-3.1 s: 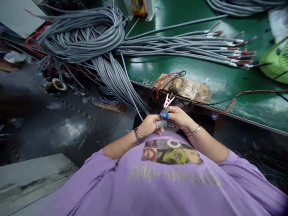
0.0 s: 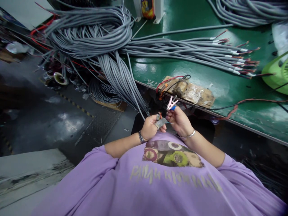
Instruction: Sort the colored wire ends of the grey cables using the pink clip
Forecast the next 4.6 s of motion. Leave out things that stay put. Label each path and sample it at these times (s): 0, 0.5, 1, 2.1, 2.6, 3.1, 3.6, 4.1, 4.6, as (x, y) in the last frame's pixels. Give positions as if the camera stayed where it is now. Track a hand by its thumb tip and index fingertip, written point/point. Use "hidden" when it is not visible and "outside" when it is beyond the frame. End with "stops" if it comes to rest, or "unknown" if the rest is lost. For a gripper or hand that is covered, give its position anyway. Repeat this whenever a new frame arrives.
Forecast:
grey cable with colored wire ends: (159, 120) (157, 117) (155, 115) (158, 117) (159, 113) stops
left hand: (167, 119)/(163, 122) (163, 115)/(160, 119) (161, 113)/(158, 116) (165, 116)/(161, 119) (166, 110)/(163, 115) stops
right hand: (168, 107)/(172, 109) (164, 114)/(167, 114) (177, 102)/(173, 109) (185, 95)/(170, 105) (179, 96)/(170, 103) stops

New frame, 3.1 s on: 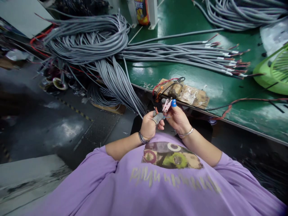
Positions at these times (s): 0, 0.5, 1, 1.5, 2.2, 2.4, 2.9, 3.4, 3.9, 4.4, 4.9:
grey cable with colored wire ends: (157, 116) (158, 115) (158, 113) (158, 115) (154, 121) (155, 121) (157, 122) (153, 118) (152, 119) (154, 119) (155, 118)
left hand: (164, 113)/(161, 117) (165, 112)/(162, 116) (165, 111)/(161, 115) (164, 113)/(161, 117) (159, 121)/(156, 124) (161, 121)/(157, 125) (166, 125)/(161, 128) (159, 116)/(157, 121) (158, 118)/(157, 121) (159, 118)/(158, 121) (160, 118)/(160, 123)
right hand: (173, 98)/(165, 104) (174, 98)/(166, 105) (173, 97)/(165, 104) (174, 98)/(166, 104) (164, 119)/(163, 119) (160, 120)/(162, 119) (159, 118)/(161, 118) (161, 117)/(164, 118) (167, 110)/(169, 115) (160, 117)/(163, 117) (162, 117)/(162, 114)

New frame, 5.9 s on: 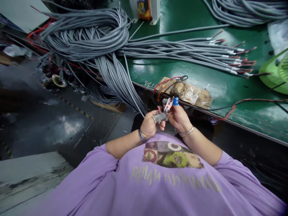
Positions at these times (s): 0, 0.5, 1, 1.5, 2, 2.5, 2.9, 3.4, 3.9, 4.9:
grey cable with colored wire ends: (159, 115) (157, 118) (158, 115) (156, 118) (159, 116) (159, 117) (153, 112) (152, 124) stops
bunch of grey cables with colored wire ends: (224, 62) (224, 62) (224, 62) (224, 62) (224, 62) (224, 62) (224, 62) (224, 62) (224, 62) (214, 60)
left hand: (166, 114)/(165, 119) (164, 118)/(162, 121) (164, 114)/(163, 117) (162, 117)/(161, 120) (164, 117)/(159, 118) (164, 119)/(159, 120) (153, 112)/(154, 115) (159, 110)/(155, 103) (158, 65)/(161, 55) (164, 68)/(166, 62)
right hand: (177, 95)/(166, 102) (181, 95)/(167, 105) (175, 96)/(166, 102) (180, 96)/(167, 103) (175, 97)/(167, 103) (176, 96)/(167, 103) (178, 101)/(174, 110) (179, 122)/(180, 126) (209, 91)/(204, 91) (209, 91)/(205, 91)

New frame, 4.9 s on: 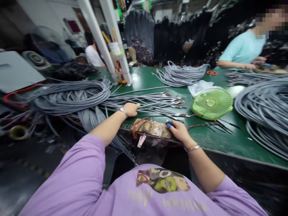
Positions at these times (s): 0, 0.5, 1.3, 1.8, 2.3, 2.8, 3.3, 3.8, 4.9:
bunch of grey cables with colored wire ends: (166, 106) (164, 117) (161, 145) (117, 173) (132, 165) (139, 167) (86, 181) (128, 161) (129, 160)
right hand: (168, 125)/(166, 126) (168, 125)/(167, 127) (169, 126)/(169, 125) (170, 126)/(171, 124) (173, 122)/(174, 121) (135, 179)/(135, 174) (142, 170)/(142, 170) (132, 170)/(135, 165) (132, 161)/(137, 161)

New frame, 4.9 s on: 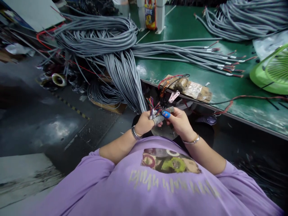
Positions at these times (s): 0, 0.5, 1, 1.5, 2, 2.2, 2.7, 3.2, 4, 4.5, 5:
bunch of grey cables with colored wire ends: (153, 115) (148, 112) (149, 113) (151, 113) (150, 112) (150, 112) (148, 112) (151, 112) (150, 111) (156, 105) (157, 105)
left hand: (166, 119)/(161, 120) (162, 111)/(159, 116) (161, 112)/(159, 118) (163, 113)/(160, 119) (162, 111)/(159, 118) (162, 111)/(159, 118) (160, 111)/(158, 116) (164, 112)/(159, 117) (163, 111)/(158, 117) (171, 109)/(165, 114) (172, 107)/(166, 113)
right hand: (163, 113)/(165, 115) (163, 114)/(166, 116) (162, 111)/(163, 112) (163, 110)/(164, 113) (163, 110)/(164, 112) (163, 113)/(165, 112) (163, 117)/(165, 118) (177, 107)/(167, 111) (168, 111)/(167, 112) (182, 90)/(170, 99) (179, 88)/(170, 96)

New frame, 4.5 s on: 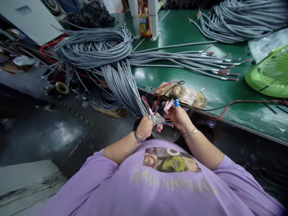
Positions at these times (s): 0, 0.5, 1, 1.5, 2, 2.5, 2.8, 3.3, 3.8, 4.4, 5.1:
left hand: (166, 118)/(161, 123) (167, 116)/(162, 121) (167, 119)/(161, 124) (166, 115)/(161, 120) (167, 116)/(162, 122) (164, 114)/(161, 120) (166, 114)/(163, 120) (166, 113)/(162, 121) (163, 117)/(160, 121) (163, 113)/(161, 119) (165, 114)/(161, 120)

